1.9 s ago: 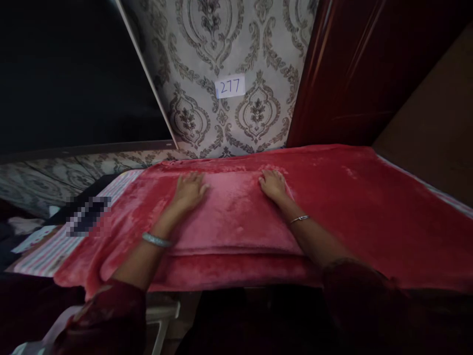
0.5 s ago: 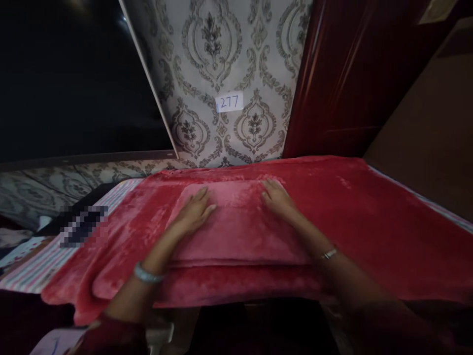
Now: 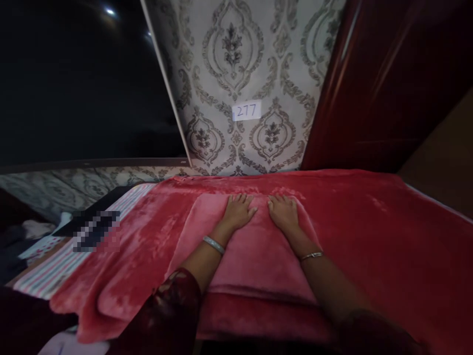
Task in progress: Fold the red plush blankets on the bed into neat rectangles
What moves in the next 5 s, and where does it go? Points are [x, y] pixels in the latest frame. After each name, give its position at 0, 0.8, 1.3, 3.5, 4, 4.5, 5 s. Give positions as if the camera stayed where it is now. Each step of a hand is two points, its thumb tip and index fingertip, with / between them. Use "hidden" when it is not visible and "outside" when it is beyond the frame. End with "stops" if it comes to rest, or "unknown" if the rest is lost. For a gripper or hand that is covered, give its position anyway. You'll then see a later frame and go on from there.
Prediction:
left hand: [255, 209]/[252, 198] [210, 197]/[207, 195] [231, 227]/[229, 210] [231, 230]/[228, 212] [249, 203]/[248, 194] [259, 208]/[254, 199] [203, 200]/[202, 199]
right hand: [270, 203]/[268, 200] [272, 201]/[271, 195] [310, 229]/[304, 221] unknown

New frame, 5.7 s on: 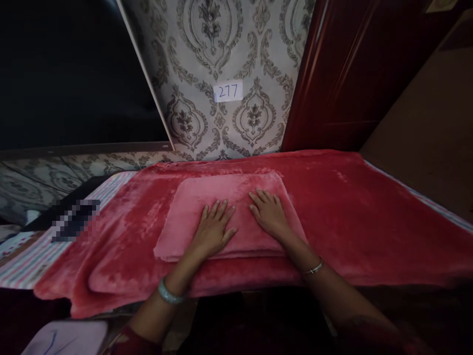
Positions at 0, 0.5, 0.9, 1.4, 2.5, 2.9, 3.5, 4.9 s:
left hand: [235, 229]/[235, 209] [194, 255]/[195, 227] [173, 249]/[183, 228] [169, 255]/[182, 236] [244, 235]/[238, 212] [191, 225]/[183, 211] [253, 197]/[252, 184] unknown
right hand: [251, 206]/[249, 194] [266, 224]/[260, 209] [292, 251]/[287, 224] [312, 246]/[293, 226] [278, 228]/[270, 213] [279, 221]/[269, 207] [256, 186]/[252, 181] [276, 192]/[272, 187]

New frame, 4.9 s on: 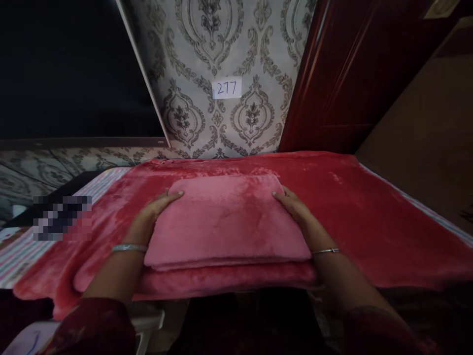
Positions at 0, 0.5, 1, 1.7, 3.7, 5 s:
folded pink-red plush blanket: [228, 216] [228, 215] [228, 215] [228, 215] [236, 209] [235, 210]
right hand: [272, 192]/[268, 186] [273, 190]/[272, 188] [277, 203]/[272, 199] [289, 220]/[289, 201] [288, 191]/[285, 189] [289, 200]/[285, 200]

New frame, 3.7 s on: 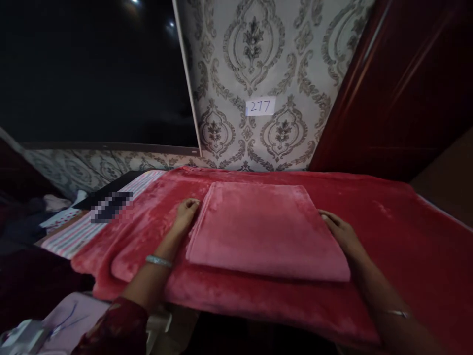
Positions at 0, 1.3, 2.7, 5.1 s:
folded pink-red plush blanket: [261, 226] [260, 224] [249, 226] [257, 233]
left hand: [203, 201]/[199, 205] [222, 201]/[223, 192] [210, 188]/[209, 194] [211, 182]/[210, 187]
right hand: [320, 214]/[315, 211] [320, 225]/[315, 223] [316, 203]/[315, 210] [307, 190]/[304, 195]

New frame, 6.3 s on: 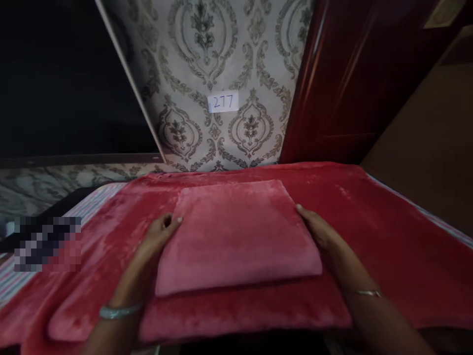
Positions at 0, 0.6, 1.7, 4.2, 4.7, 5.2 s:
right hand: [292, 206]/[285, 213] [304, 233]/[303, 236] [319, 254]/[318, 255] [274, 183]/[271, 187] [278, 185]/[274, 190] [277, 182]/[277, 176]

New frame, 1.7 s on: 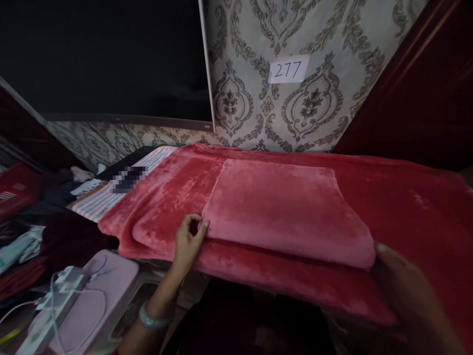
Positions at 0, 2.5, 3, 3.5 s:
folded pink-red plush blanket: [281, 205] [267, 207] stops
left hand: [207, 222]/[201, 223] [232, 160]/[230, 162] [226, 159]/[226, 162] unknown
right hand: [367, 246]/[363, 248] [323, 169]/[317, 172] [327, 172]/[320, 177] [329, 167]/[329, 162]

